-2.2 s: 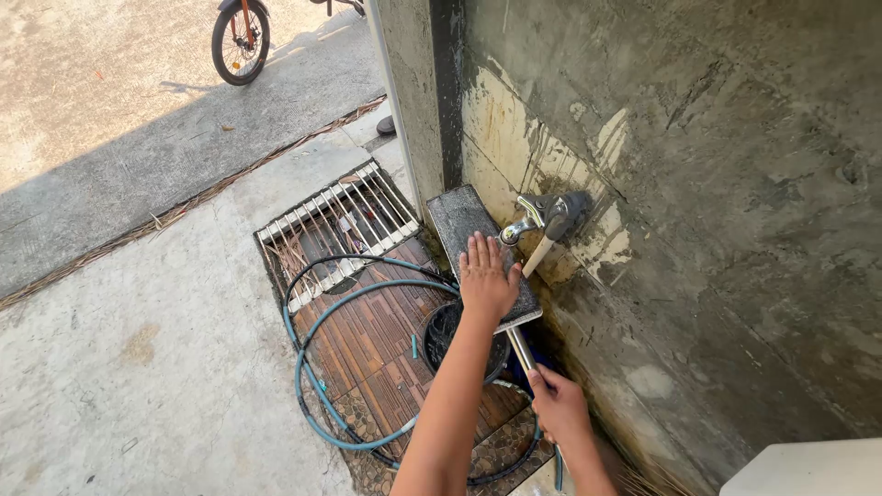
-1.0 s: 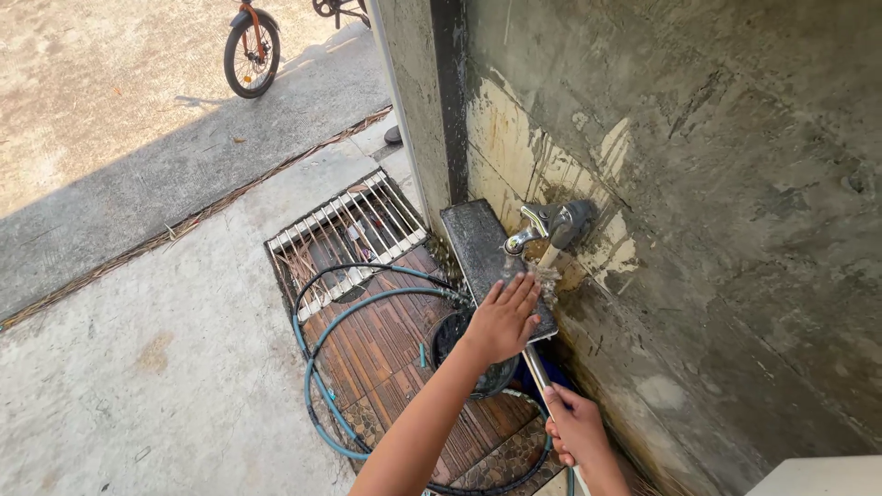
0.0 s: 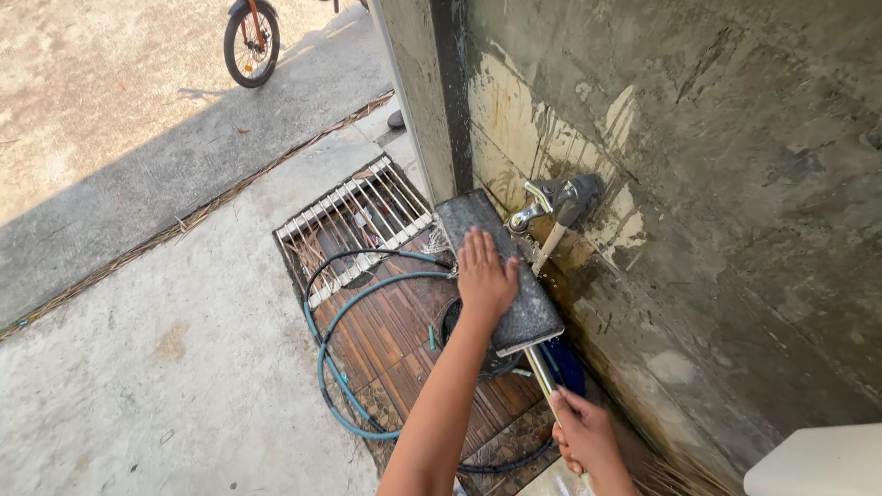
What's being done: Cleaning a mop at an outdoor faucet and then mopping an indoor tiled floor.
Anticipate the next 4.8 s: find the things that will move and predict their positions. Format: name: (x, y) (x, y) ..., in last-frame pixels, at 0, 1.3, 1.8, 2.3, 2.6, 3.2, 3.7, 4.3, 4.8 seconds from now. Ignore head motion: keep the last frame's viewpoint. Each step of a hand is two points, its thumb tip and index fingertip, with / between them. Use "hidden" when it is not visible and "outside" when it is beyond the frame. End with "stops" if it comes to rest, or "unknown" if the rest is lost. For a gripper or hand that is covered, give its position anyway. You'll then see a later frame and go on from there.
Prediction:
flat mop with metal handle: (499, 273) (533, 297) (536, 314) (525, 315) (533, 294) (466, 197) (511, 265) (525, 305) (526, 321)
chrome faucet handle: (539, 197) (539, 197) (539, 197) (539, 197) (539, 197) (539, 197) (547, 196) (557, 195) (563, 197)
left hand: (515, 259)/(487, 234) (550, 286)/(514, 251) (537, 289)/(533, 257) (530, 260)/(512, 232) (569, 330)/(561, 284) (527, 210)/(510, 200) (553, 216)/(566, 205) (565, 206)/(537, 195) (565, 211)/(555, 173)
right hand: (555, 399)/(552, 387) (598, 427)/(596, 425) (610, 454)/(605, 441) (604, 455)/(600, 444) (599, 423)/(597, 414) (536, 294)/(532, 291) (555, 333)/(548, 330) (569, 385)/(567, 380) (574, 422)/(561, 424)

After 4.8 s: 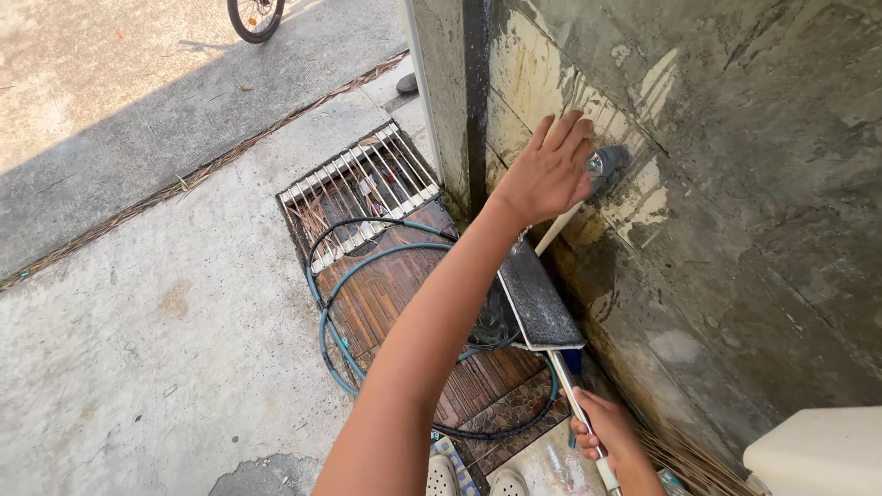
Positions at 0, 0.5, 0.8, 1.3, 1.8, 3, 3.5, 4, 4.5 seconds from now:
flat mop with metal handle: (535, 292) (529, 305) (515, 309) (513, 337) (511, 303) (508, 321) (521, 360) (539, 372) (560, 372)
chrome faucet handle: (588, 164) (565, 158) stops
left hand: (590, 178)/(583, 137) (541, 343)/(543, 347) (541, 362)/(528, 366) (471, 254)/(461, 277) (542, 351)/(529, 340) (538, 328)/(489, 348) (475, 272)/(460, 308) (462, 294)/(474, 316) (491, 285)/(494, 317)
right hand: (577, 392)/(563, 393) (556, 382)/(542, 411) (534, 379)/(538, 413) (530, 425)/(543, 469) (534, 369)/(547, 403) (534, 388)/(554, 418) (558, 439)/(587, 465) (576, 460)/(587, 476) (590, 463)/outside

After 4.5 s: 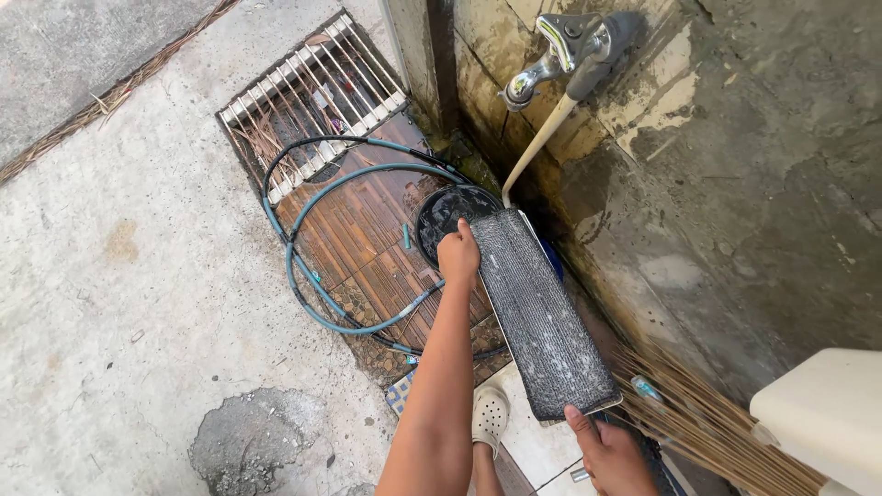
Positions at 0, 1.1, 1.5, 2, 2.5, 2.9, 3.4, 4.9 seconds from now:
flat mop with metal handle: (540, 314) outside outside outside outside outside outside hidden
left hand: (463, 219)/(467, 254) outside outside outside outside outside outside outside
right hand: (571, 408)/(595, 455) outside outside outside outside outside outside unknown

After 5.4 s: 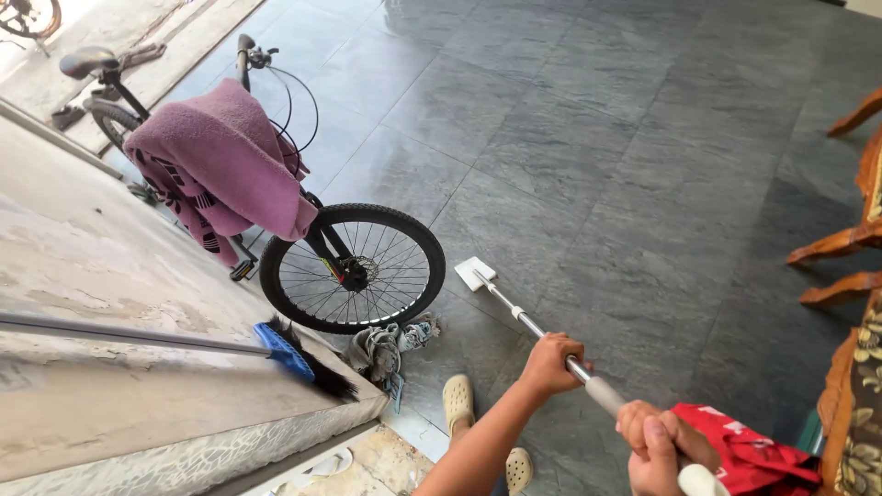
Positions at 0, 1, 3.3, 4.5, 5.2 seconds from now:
flat mop with metal handle: (477, 274) (412, 161) (303, 34) (303, 47) (242, 8)
left hand: (592, 368)/(573, 365) (476, 215)/(475, 213) (387, 64)/(375, 52) (388, 61)/(378, 70) (340, 87)/(315, 79)
right hand: (653, 424)/(655, 456) (493, 218)/(506, 225) unknown

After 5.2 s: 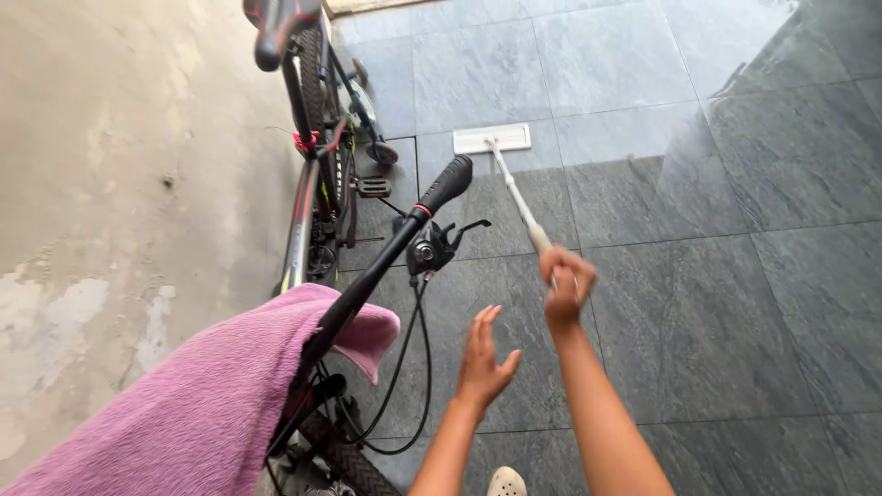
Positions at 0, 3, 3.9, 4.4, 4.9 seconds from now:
flat mop with metal handle: (492, 139) (757, 244) outside outside outside
left hand: (515, 351)/(495, 306) (827, 472)/(812, 461) outside (802, 378)/(809, 325) outside
right hand: (559, 273)/(553, 283) outside outside outside outside

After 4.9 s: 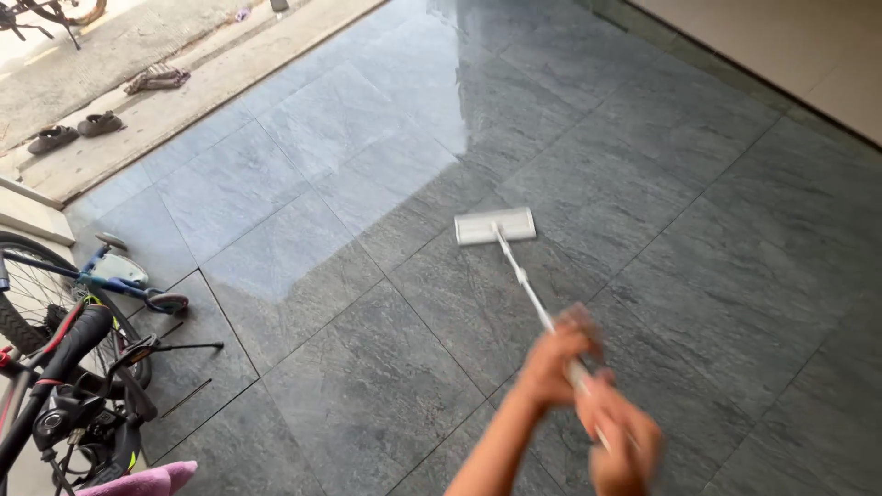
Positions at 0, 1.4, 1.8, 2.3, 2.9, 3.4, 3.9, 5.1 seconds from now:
flat mop with metal handle: (495, 227) outside outside outside outside outside outside outside
left hand: (609, 380)/(595, 357) outside/(469, 464) outside outside outside outside outside outside
right hand: (611, 410)/(585, 404) outside outside unknown

